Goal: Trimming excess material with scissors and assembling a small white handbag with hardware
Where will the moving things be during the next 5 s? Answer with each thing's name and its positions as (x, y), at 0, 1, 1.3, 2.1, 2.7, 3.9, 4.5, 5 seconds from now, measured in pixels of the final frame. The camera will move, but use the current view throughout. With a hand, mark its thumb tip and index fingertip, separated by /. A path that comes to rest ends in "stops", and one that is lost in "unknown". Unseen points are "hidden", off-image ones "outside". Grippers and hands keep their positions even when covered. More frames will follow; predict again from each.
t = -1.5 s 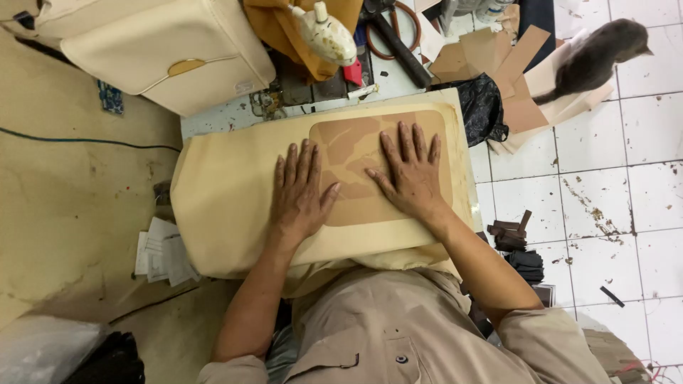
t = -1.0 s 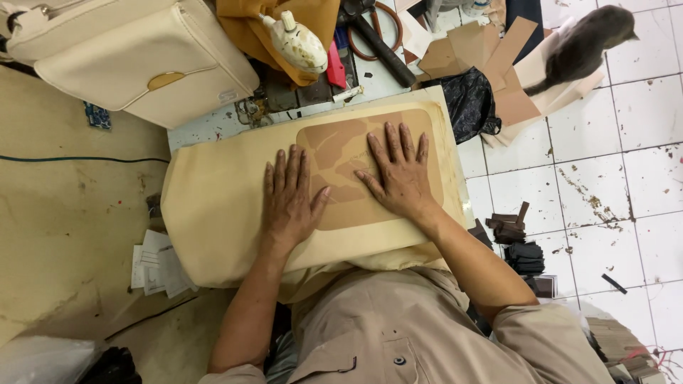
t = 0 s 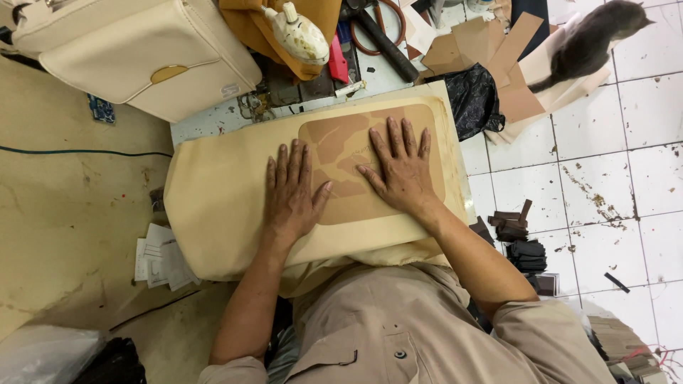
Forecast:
cream handbag with gold hardware: (144, 53) (144, 53) (144, 53) (137, 51) (185, 117) (193, 131) stops
left hand: (331, 184)/(307, 148) (332, 185)/(307, 150) (324, 180)/(298, 137) (186, 51)/(160, 30) (238, 170)/(228, 163) (250, 193)/(246, 187) stops
right hand: (358, 169)/(371, 131) (358, 170)/(371, 132) (359, 172)/(371, 133) (364, 173)/(372, 133) (289, 150)/(279, 115) (261, 160)/(260, 139) stops

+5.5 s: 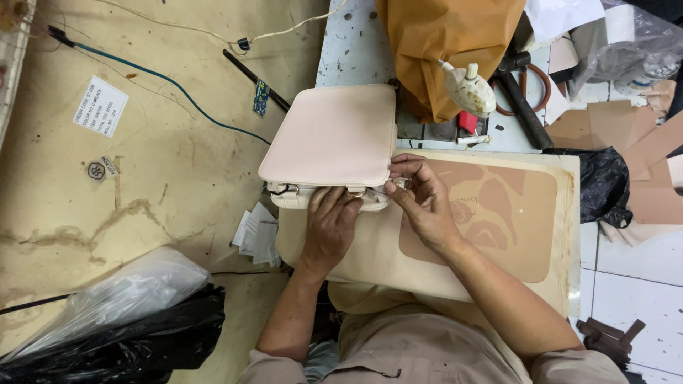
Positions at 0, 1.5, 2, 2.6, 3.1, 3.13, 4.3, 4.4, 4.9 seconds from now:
cream handbag with gold hardware: (331, 145) (330, 142) (326, 146) (346, 225) (360, 228) (361, 226) (376, 206) stops
left hand: (362, 207)/(360, 203) (364, 204)/(359, 200) (328, 193)/(279, 172) (396, 318)/(327, 279) (442, 353)/(408, 326) (442, 351)/(411, 326) (424, 315)/(409, 304) (424, 314)/(409, 304) (426, 313)/(414, 300)
right hand: (384, 184)/(390, 167) (376, 191)/(382, 153) (377, 162)/(367, 153) (483, 204)/(457, 197) (482, 209)/(461, 209) (481, 209)/(462, 208) (482, 209)/(468, 203) stops

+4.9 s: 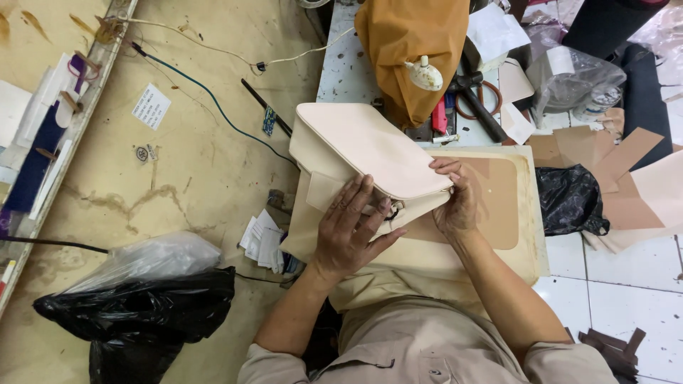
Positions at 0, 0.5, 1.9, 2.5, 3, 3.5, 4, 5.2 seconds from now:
cream handbag with gold hardware: (364, 164) (364, 160) (356, 113) (340, 91) (343, 99) (337, 116) stops
left hand: (405, 226)/(392, 200) (399, 215)/(381, 188) (310, 104)/(299, 80) (295, 66)/(291, 56) (292, 76)/(268, 70) (349, 133)/(329, 117) (413, 215)/(412, 193) (304, 280)/(302, 279)
right hand: (454, 176)/(443, 174) (454, 171)/(442, 168) (391, 132)/(401, 97) (377, 112)/(392, 75) (389, 121)/(385, 88) (496, 178)/(495, 168) (500, 218)/(506, 201) (403, 227)/(394, 216)

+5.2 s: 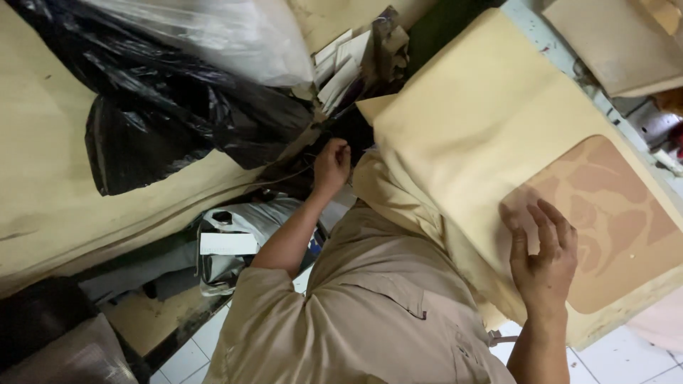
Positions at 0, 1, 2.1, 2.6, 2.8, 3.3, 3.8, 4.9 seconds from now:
left hand: (348, 148)/(346, 144) (370, 106)/(369, 110) (362, 122)/(362, 108) (347, 88)/(371, 86) (365, 96)/(366, 103) (334, 138)/(336, 142) (540, 247)/(534, 239) (593, 226)/(621, 186)
right hand: (523, 225)/(531, 210) (494, 217)/(501, 202) (483, 208)/(490, 191) (477, 212)/(481, 195) (482, 217)/(487, 199) (500, 229)/(508, 213) (538, 275)/(529, 276) (648, 233)/(641, 231)

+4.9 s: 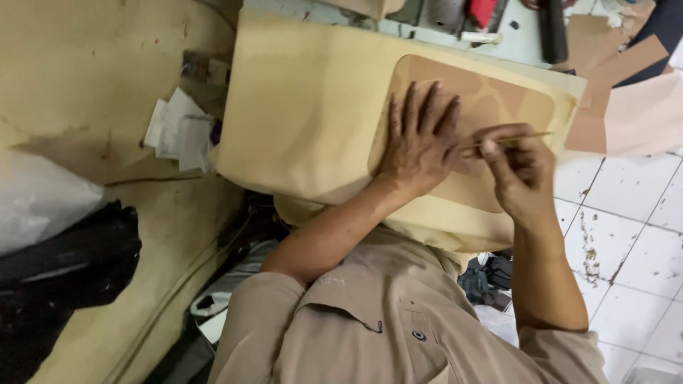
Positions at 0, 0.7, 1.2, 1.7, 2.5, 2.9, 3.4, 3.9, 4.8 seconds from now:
thin marking pen: (507, 140) (365, 150) (369, 141) (377, 110) (391, 76) (398, 62) (419, 36) (450, 51) (557, 93)
left hand: (464, 144)/(459, 98) (418, 125)/(408, 105) (375, 147)/(368, 138) (463, 152)/(440, 116) (465, 153)/(454, 113) (464, 153)/(456, 107) (470, 155)/(460, 99) (461, 158)/(466, 107) (470, 162)/(472, 103)
right hand: (482, 142)/(478, 142) (357, 150)/(362, 147) (370, 137)/(366, 135) (374, 112)/(377, 112) (387, 81)/(386, 77) (395, 68)/(398, 66) (418, 39)/(412, 43) (443, 53)/(443, 47) (544, 94)/(544, 91)

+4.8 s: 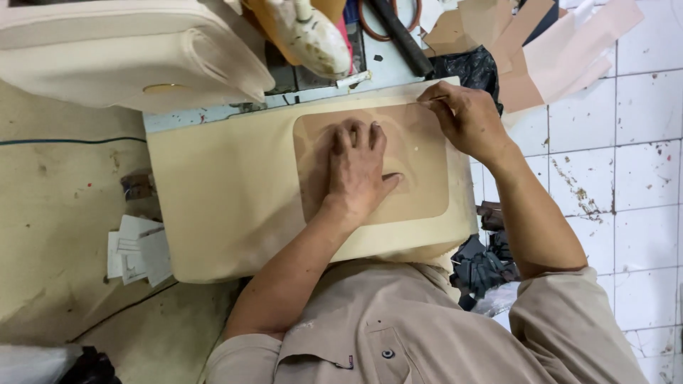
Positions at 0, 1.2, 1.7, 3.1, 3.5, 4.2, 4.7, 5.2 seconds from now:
thin marking pen: (435, 99) (445, 161) hidden (357, 234) (352, 233) (410, 227) (453, 215) (434, 221)
left hand: (399, 178)/(377, 129) (406, 183)/(395, 123) (338, 196)/(384, 155) (369, 175)/(388, 162) (353, 174)/(391, 161) (378, 183)/(409, 168) (363, 176)/(420, 175) (371, 173)/(424, 177)
right hand: (426, 104)/(424, 101) (453, 152)/(452, 149) (406, 207)/(402, 207) (359, 234)/(351, 233) (355, 235)/(347, 234) (420, 224)/(409, 225) (454, 216)/(447, 214) (443, 221)/(433, 218)

